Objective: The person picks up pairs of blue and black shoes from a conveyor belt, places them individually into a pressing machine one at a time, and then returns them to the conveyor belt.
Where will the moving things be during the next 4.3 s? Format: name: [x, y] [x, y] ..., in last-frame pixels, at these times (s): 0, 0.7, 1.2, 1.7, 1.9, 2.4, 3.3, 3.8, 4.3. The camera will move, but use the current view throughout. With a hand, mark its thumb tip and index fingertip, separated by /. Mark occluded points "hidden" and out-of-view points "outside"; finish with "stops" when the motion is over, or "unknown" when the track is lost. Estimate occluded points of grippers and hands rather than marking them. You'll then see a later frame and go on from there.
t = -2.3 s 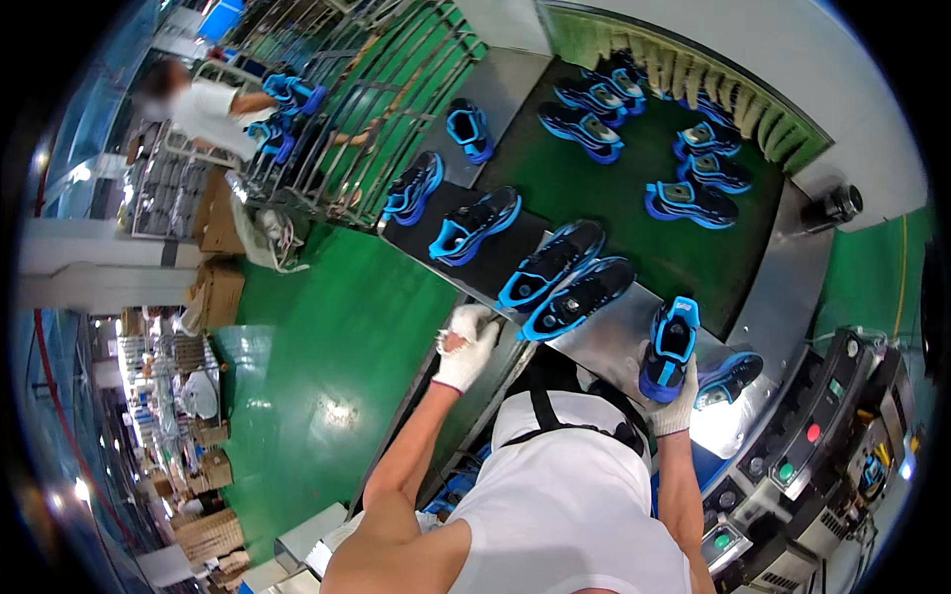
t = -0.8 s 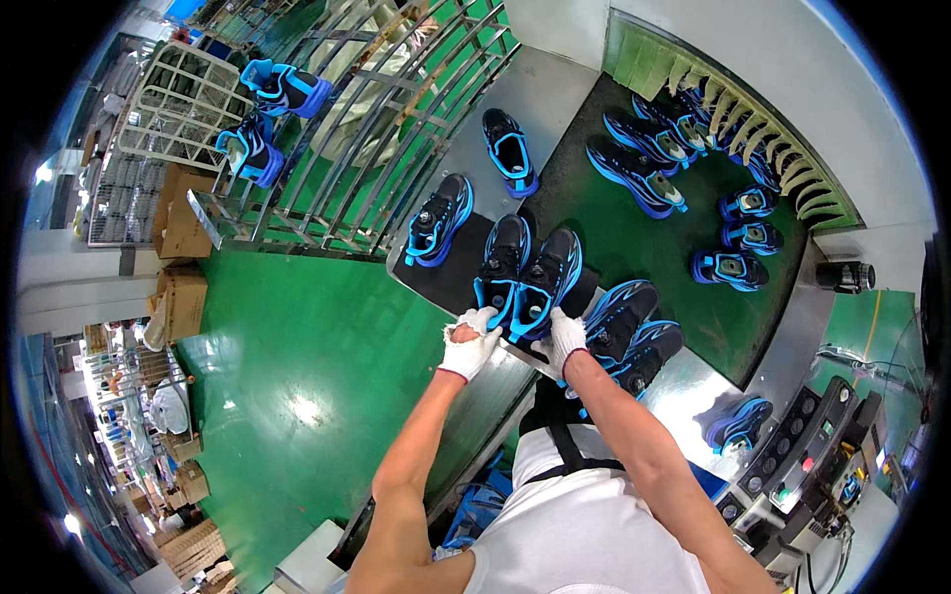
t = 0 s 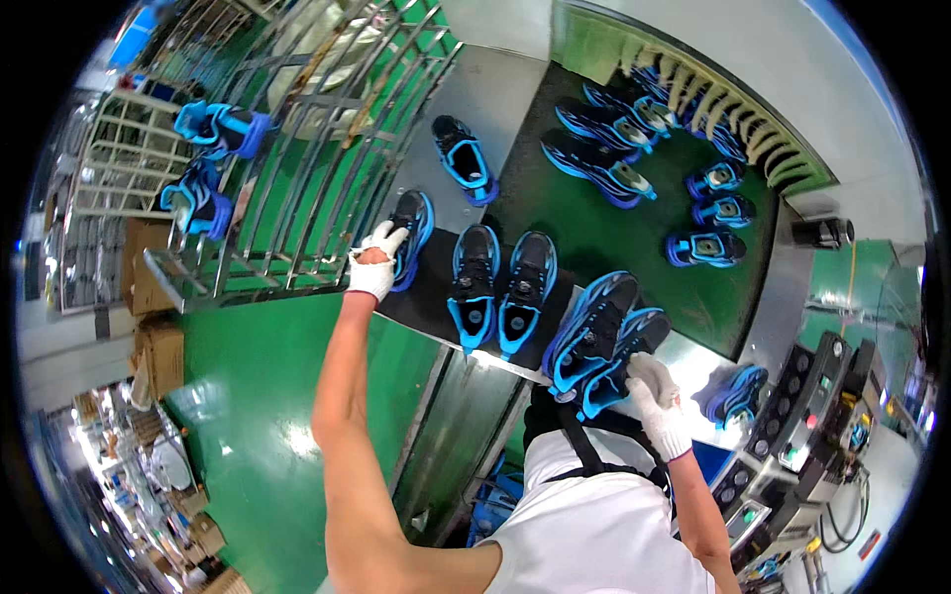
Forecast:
blue and black shoe: [407, 238] [700, 417] [696, 505] [710, 528] [721, 493] [702, 496] [698, 350] [736, 384] [736, 384]
left hand: [383, 254]/[400, 230] [652, 462]/[682, 426] [680, 524]/[675, 504] [692, 538]/[694, 517] [779, 428]/[752, 454] [722, 489]/[723, 478] [689, 399]/[693, 387] [716, 368]/[727, 351] [695, 279]/[703, 251]
right hand: [633, 386]/[638, 360] [687, 447]/[685, 410] [688, 529]/[700, 505] [710, 555]/[726, 514] [741, 505]/[727, 491] [713, 511]/[708, 496] [730, 421]/[744, 420] [727, 413]/[743, 417] [730, 410]/[745, 413]

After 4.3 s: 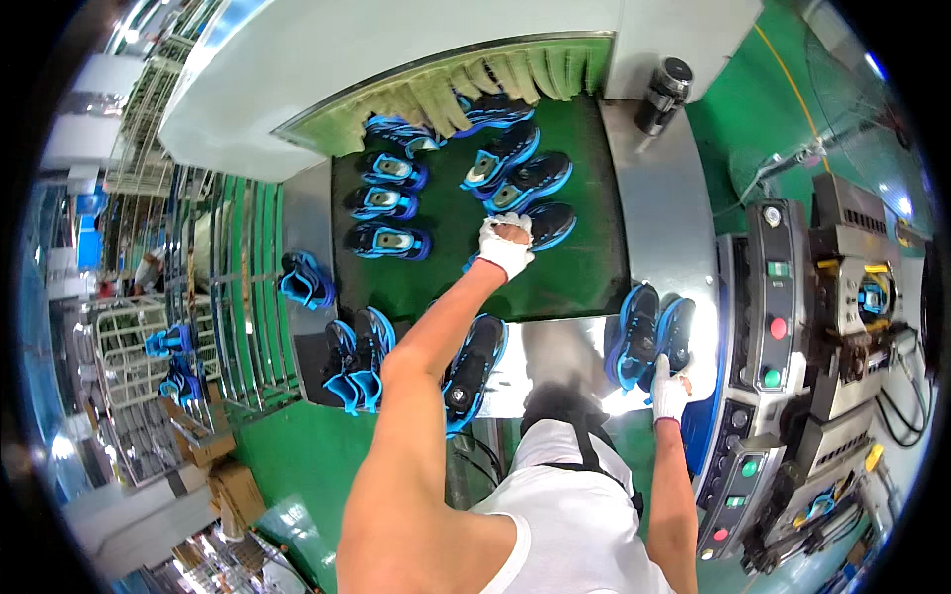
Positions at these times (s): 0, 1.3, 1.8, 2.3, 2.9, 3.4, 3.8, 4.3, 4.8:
blue and black shoe: [528, 181] [747, 398] [783, 479] [864, 282] [867, 300] [887, 304] stops
blue and black shoe: [872, 298] [872, 298] [862, 285] [792, 249] [533, 326] [523, 350] [523, 350] hidden hidden
blue and black shoe: [388, 241] [388, 241] [388, 241] [388, 241] [388, 241] [388, 241] [388, 252] [625, 331] [747, 571]
left hand: [530, 256]/[522, 226] [855, 389]/[862, 348] [864, 293]/[869, 256] [767, 270]/[769, 217] [531, 363]/[504, 351] [476, 316]/[446, 299] [367, 238]/[363, 243] [609, 356]/[606, 348] [811, 527]/[834, 514]
right hand: [663, 359]/[691, 351] [770, 484]/[784, 430] [791, 521]/[794, 491] [877, 291]/[876, 288] [867, 269]/[861, 271] [749, 387]/[782, 359] [731, 441]/[764, 418] [606, 402]/[636, 369] [714, 569]/[719, 557]

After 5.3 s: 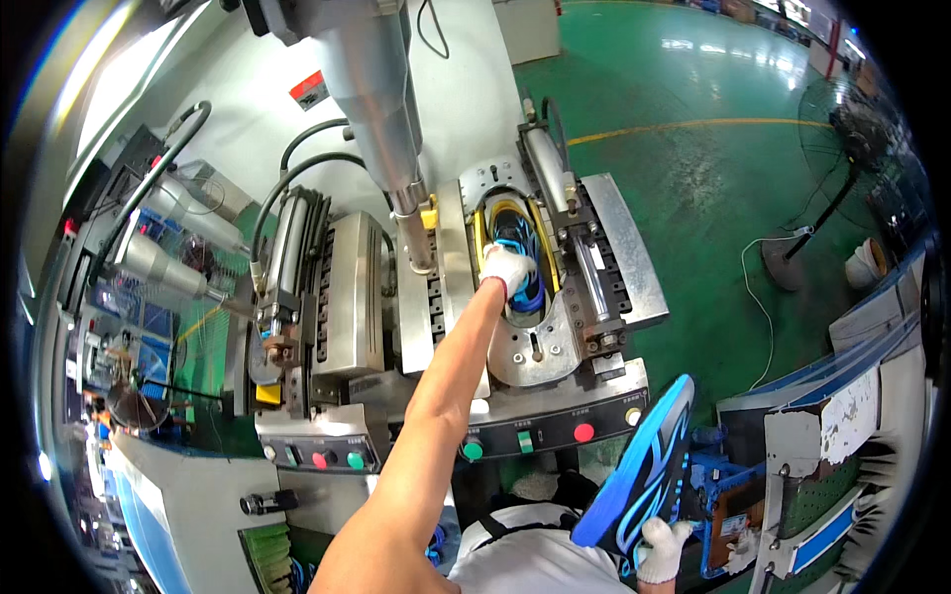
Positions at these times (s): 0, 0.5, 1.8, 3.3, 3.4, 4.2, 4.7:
blue and black shoe: hidden hidden [413, 492] [836, 548] [836, 548] [844, 548] [844, 548]
blue and black shoe: hidden hidden outside [843, 467] [844, 478] stops
blue and black shoe: [642, 475] [528, 286] [537, 229] stops
blue and black shoe: [517, 260] [454, 429] [391, 551] stops
left hand: [525, 264]/[504, 259] [440, 479]/[427, 460] outside [849, 497]/[860, 451] [834, 513]/[850, 469] [541, 533]/[533, 510] [532, 540]/[522, 519]
right hand: [639, 518]/[659, 499] [546, 274]/[548, 263] [443, 499]/[441, 459] [846, 531]/[849, 545] [851, 535]/[859, 540] [867, 525]/[870, 519] [874, 473]/[878, 459]

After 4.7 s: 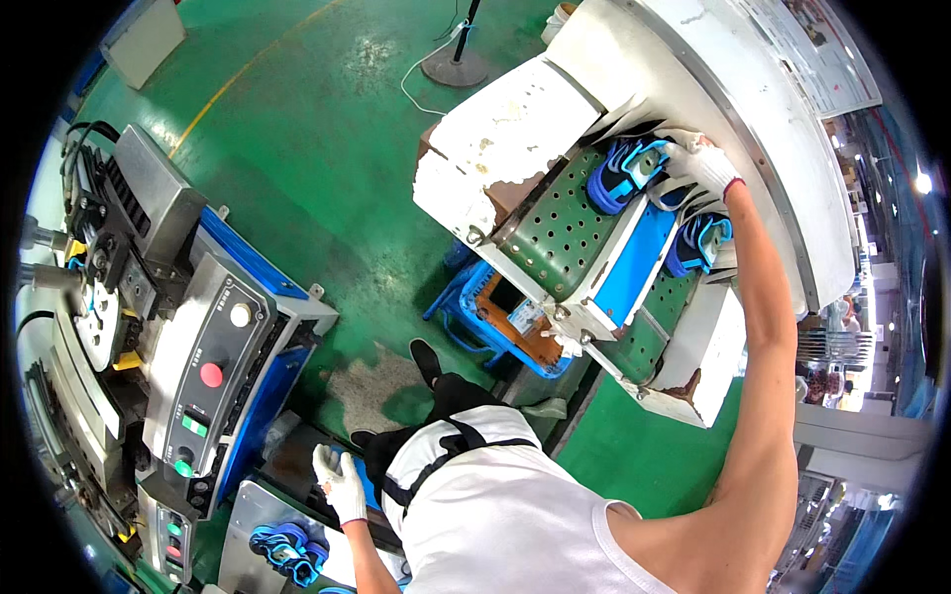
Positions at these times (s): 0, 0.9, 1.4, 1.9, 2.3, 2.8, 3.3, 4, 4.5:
blue and black shoe: hidden hidden hidden [77, 454] [77, 454] [91, 427] [149, 579] [321, 569] [321, 558]
blue and black shoe: hidden outside outside outside [183, 554] [144, 422] [83, 482] [99, 407] [98, 500]
left hand: [343, 458]/[319, 446] [341, 581]/[336, 586] outside outside [156, 571]/[138, 567] [95, 420]/[88, 427] [174, 579]/[168, 588] [344, 548]/[351, 573] [335, 531]/[342, 548]
right hand: [668, 149]/[664, 135] [301, 409]/[276, 381] [307, 432]/[291, 414] outside/[286, 591] [192, 550]/[184, 531] [155, 434]/[154, 398] [78, 463]/[77, 463] [98, 413]/[97, 395] [123, 496]/[95, 477]

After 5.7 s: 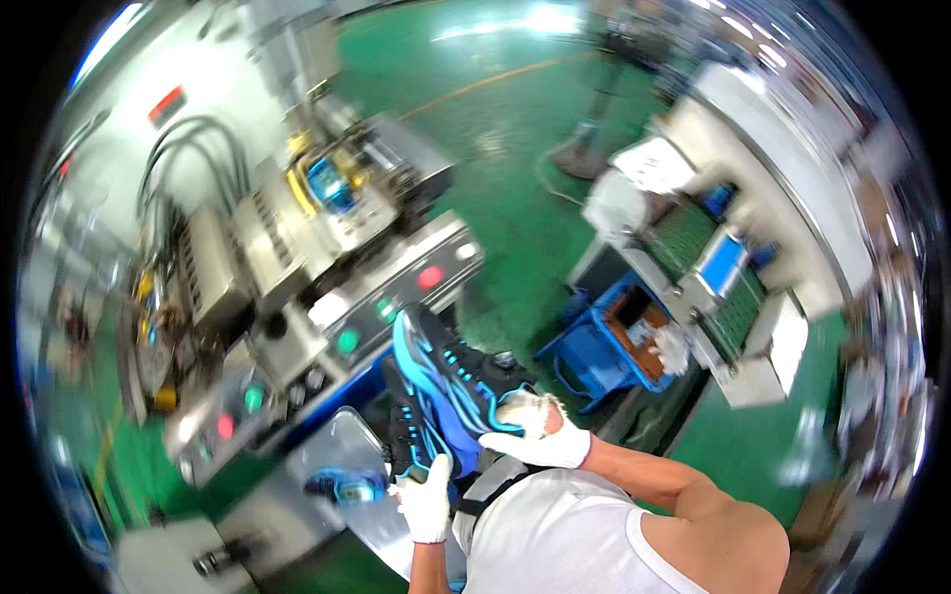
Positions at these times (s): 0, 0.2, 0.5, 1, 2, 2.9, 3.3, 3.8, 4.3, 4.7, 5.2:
blue and black shoe: [416, 431] [619, 294] [720, 218] hidden hidden [703, 165] [703, 165] hidden hidden hidden hidden
blue and black shoe: [327, 184] [327, 184] [327, 184] [327, 184] hidden [340, 167] [340, 161] [373, 469] [370, 503] [371, 512] [356, 505]
blue and black shoe: [464, 383] [702, 290] [763, 292] hidden hidden [747, 197] [747, 197] hidden hidden hidden hidden
blue and black shoe: hidden hidden hidden hidden outside [495, 268] [470, 214] [346, 167] [341, 146] [336, 125] [336, 125]
left hand: [442, 459]/[406, 463] [584, 364]/[548, 323] [706, 244]/[693, 217] [491, 362]/[481, 369] outside [358, 164]/[324, 170] [338, 157]/[335, 162] [386, 481]/[355, 502] [400, 492]/[395, 520] [411, 519]/[396, 531] [432, 572]/[423, 579]
right hand: [485, 442]/[507, 431] [672, 354]/[686, 354] [736, 308]/[745, 318] [587, 297]/[583, 275] [384, 543]/[364, 520] [527, 303]/[528, 293] [501, 249]/[507, 226] [348, 175]/[362, 165] [318, 175]/[324, 153] [363, 327]/[329, 294] [366, 512]/[342, 487]

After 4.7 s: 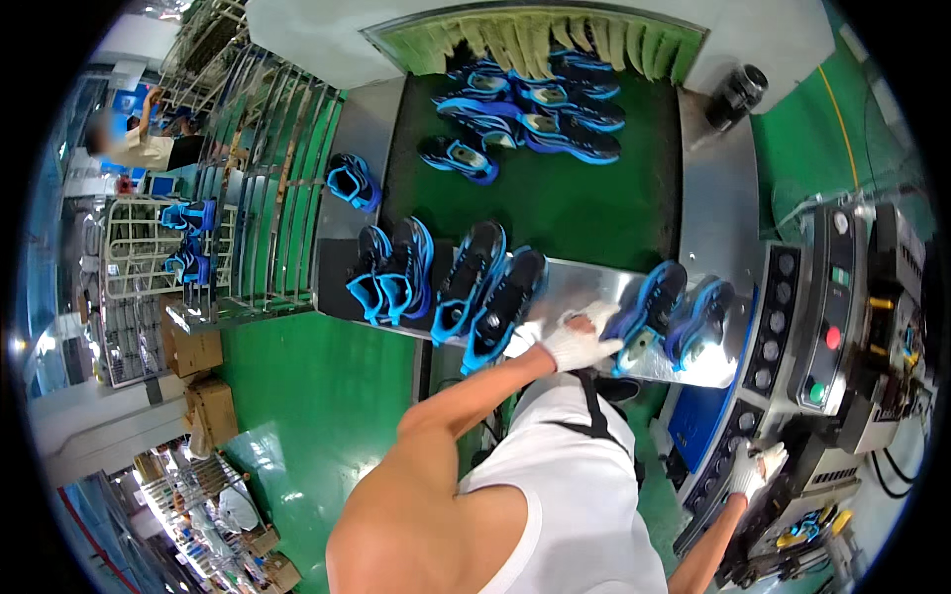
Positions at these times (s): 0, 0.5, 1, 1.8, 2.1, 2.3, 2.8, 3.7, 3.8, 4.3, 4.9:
blue and black shoe: [909, 353] [909, 353] [909, 353] [909, 353] [909, 353] [909, 353] [909, 353] [876, 321] [893, 334] [769, 257] [602, 288]
blue and black shoe: [571, 140] [571, 140] [567, 145] [672, 314] [744, 427] [771, 479] [791, 452] [767, 471] [795, 467] [866, 351] [880, 323]
blue and black shoe: [648, 312] [659, 293] [714, 232] [704, 227] stops
left hand: [615, 347]/[612, 310] [556, 313]/[553, 288] [551, 154]/[551, 121] [662, 329]/[693, 288] [786, 387]/[810, 366] [801, 375]/[818, 354] [867, 351]/[882, 340] [879, 332]/[888, 311] [895, 337]/[908, 309] [709, 259]/[711, 214] [593, 318]/[575, 288]
right hand: [742, 441]/[777, 440] [648, 300]/[681, 298] [704, 241]/[735, 244] [703, 391]/[696, 376] [746, 450]/[740, 427] [780, 497]/[779, 463] [766, 490]/[772, 475] [762, 495]/[756, 493] [787, 489]/[781, 492] [871, 339]/[871, 346] [891, 325]/[900, 329]

